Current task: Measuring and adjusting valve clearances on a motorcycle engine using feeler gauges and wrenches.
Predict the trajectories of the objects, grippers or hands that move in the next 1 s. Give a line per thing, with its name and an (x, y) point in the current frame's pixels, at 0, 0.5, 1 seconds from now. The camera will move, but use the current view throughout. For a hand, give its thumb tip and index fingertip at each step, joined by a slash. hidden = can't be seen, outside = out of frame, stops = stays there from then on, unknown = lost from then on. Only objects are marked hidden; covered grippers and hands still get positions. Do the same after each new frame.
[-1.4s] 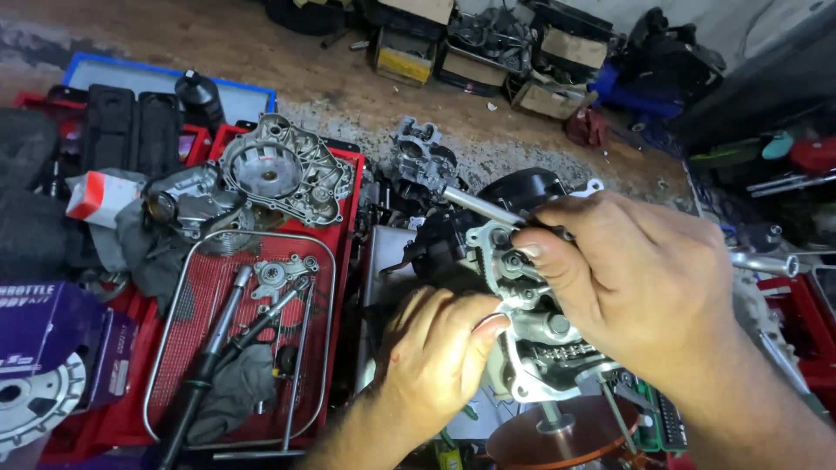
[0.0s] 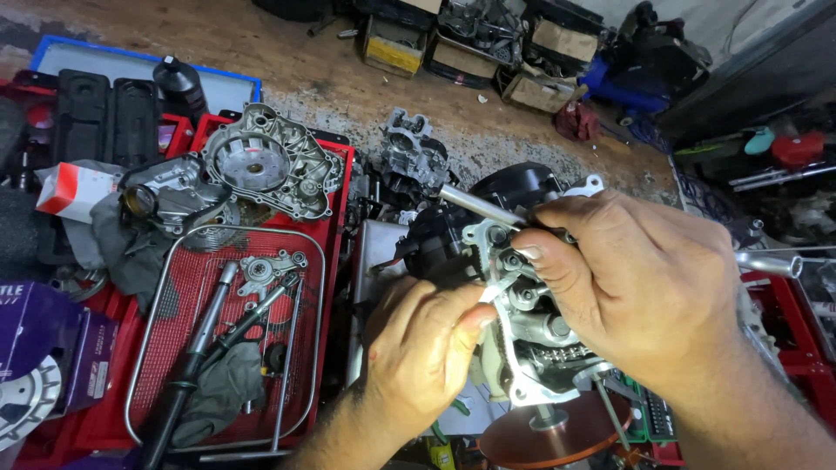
thin metal feeler gauge: (498, 287) (507, 296) (511, 298)
left hand: (490, 315)/(481, 294) (508, 315)/(497, 293) (509, 317)/(503, 296)

